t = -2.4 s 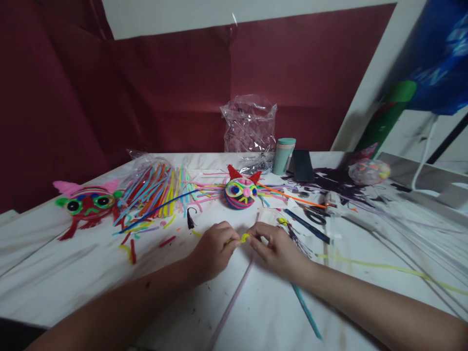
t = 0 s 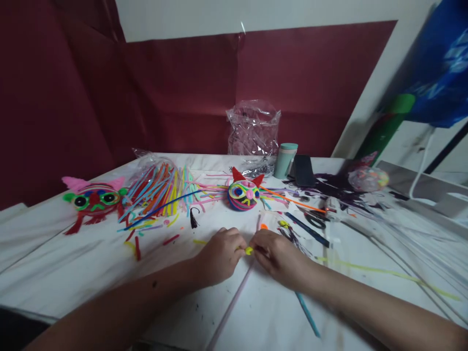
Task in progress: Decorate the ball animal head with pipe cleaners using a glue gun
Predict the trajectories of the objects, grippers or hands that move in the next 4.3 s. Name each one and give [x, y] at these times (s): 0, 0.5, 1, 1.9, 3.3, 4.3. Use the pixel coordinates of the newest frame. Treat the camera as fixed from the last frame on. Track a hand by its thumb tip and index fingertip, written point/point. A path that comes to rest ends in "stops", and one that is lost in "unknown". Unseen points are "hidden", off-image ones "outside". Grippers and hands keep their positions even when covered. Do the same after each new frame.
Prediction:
short yellow pipe cleaner with coiled end: [249, 251] [247, 244] [246, 237] [245, 234] [247, 243] [247, 245]
left hand: [242, 247]/[243, 257] [240, 247]/[241, 253] [242, 242]/[242, 248] [239, 236]/[239, 242] [243, 245]/[242, 252] [241, 245]/[241, 252]
right hand: [258, 251]/[253, 258] [252, 244]/[254, 252] [250, 242]/[250, 248] [249, 241]/[249, 245] [253, 245]/[254, 253] [253, 246]/[252, 255]

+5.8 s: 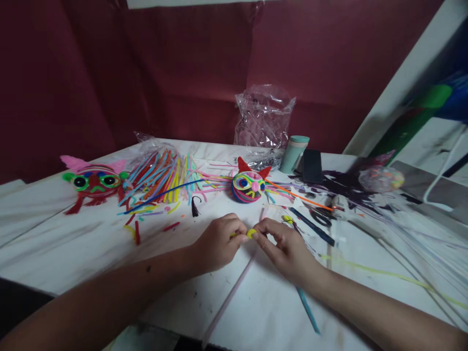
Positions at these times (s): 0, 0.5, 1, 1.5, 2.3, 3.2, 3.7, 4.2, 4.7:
short yellow pipe cleaner with coiled end: [251, 233] [250, 235] [250, 234] [251, 238] [248, 240] [247, 241] [247, 242] [246, 242] [251, 232]
left hand: [244, 235]/[244, 243] [243, 236]/[244, 244] [244, 236]/[243, 243] [251, 233]/[246, 238] [247, 222]/[245, 234] [222, 207]/[226, 196] [225, 206]/[228, 200] [217, 198]/[229, 203] [244, 226]/[244, 228]

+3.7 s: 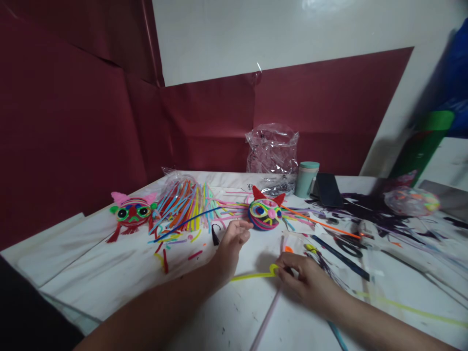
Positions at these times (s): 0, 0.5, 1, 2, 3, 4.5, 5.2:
short yellow pipe cleaner with coiled end: [271, 271] [271, 272] [274, 261] [275, 270] [275, 270] [274, 259] [275, 259]
left hand: [247, 233]/[249, 227] [240, 226]/[250, 230] [266, 254]/[267, 256] [271, 273]/[273, 280] [272, 273]/[271, 279] [269, 263]/[269, 269] [273, 253]/[270, 264]
right hand: [276, 268]/[279, 280] [276, 270]/[280, 282] [278, 259]/[285, 272] [284, 274]/[283, 284] [283, 273]/[282, 281] [278, 265]/[280, 273] [279, 260]/[283, 272]

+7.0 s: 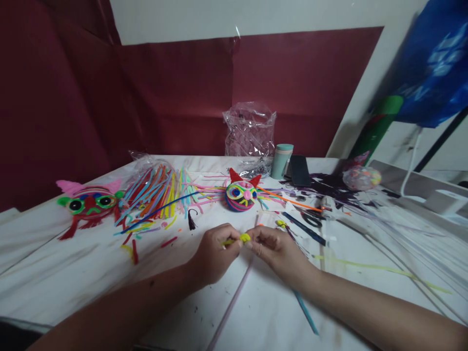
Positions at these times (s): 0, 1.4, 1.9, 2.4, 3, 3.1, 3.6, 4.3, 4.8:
short yellow pipe cleaner with coiled end: [245, 238] [243, 238] [243, 236] [245, 245] [246, 243] [246, 245] [245, 238] [245, 242] [255, 225]
left hand: [240, 242]/[239, 249] [240, 241]/[238, 248] [242, 241]/[238, 246] [241, 246]/[239, 253] [239, 244]/[239, 251] [239, 245]/[240, 253] [240, 243]/[239, 249] [237, 247]/[239, 253] [243, 273]/[240, 266]
right hand: [245, 241]/[246, 247] [245, 240]/[249, 250] [245, 240]/[246, 246] [251, 246]/[251, 253] [249, 243]/[250, 251] [250, 246]/[249, 253] [246, 239]/[250, 249] [247, 247]/[247, 254] [256, 222]/[259, 231]

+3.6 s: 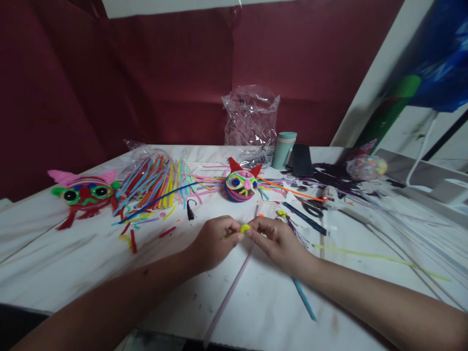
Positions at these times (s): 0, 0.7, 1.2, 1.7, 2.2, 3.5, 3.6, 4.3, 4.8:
short yellow pipe cleaner with coiled end: [244, 228] [243, 232] [254, 215] [291, 174] [249, 216] [242, 236] [242, 236] [248, 228] [243, 238]
long pale pink pipe cleaner: [237, 278] [237, 278] [241, 275] [228, 198] hidden hidden hidden hidden hidden
left hand: [239, 234]/[238, 239] [236, 238]/[238, 244] [242, 262]/[239, 256] [208, 207]/[211, 212] [246, 227]/[244, 224] [236, 235]/[237, 242] [236, 236]/[235, 243] [245, 238]/[238, 243] [235, 240]/[234, 248]
right hand: [244, 230]/[249, 240] [245, 238]/[246, 244] [255, 212]/[258, 221] [298, 176]/[298, 188] [252, 213]/[258, 223] [245, 237]/[249, 248] [245, 237]/[247, 246] [248, 225]/[250, 234] [249, 238]/[250, 245]

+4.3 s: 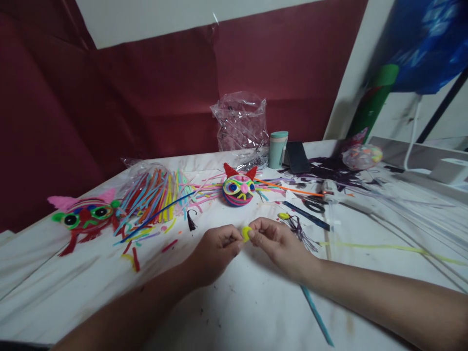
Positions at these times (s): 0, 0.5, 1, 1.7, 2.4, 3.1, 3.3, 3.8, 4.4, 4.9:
short yellow pipe cleaner with coiled end: [246, 233] [243, 244] [243, 245] [245, 246] [243, 240] [245, 234] [250, 223] [248, 226] [243, 236] [247, 253]
left hand: [245, 244]/[239, 250] [236, 248]/[236, 255] [240, 248]/[240, 256] [238, 246]/[239, 254] [237, 243]/[239, 248] [238, 238]/[237, 236] [238, 234]/[236, 236] [249, 251]/[247, 265] [240, 239]/[239, 252] [239, 252]/[234, 260]
right hand: [246, 230]/[250, 239] [250, 243]/[252, 250] [249, 246]/[249, 254] [251, 245]/[250, 251] [247, 241]/[250, 248] [246, 235]/[253, 244] [250, 220]/[257, 231] [250, 222]/[256, 232] [245, 238]/[254, 249] [251, 240]/[238, 233]

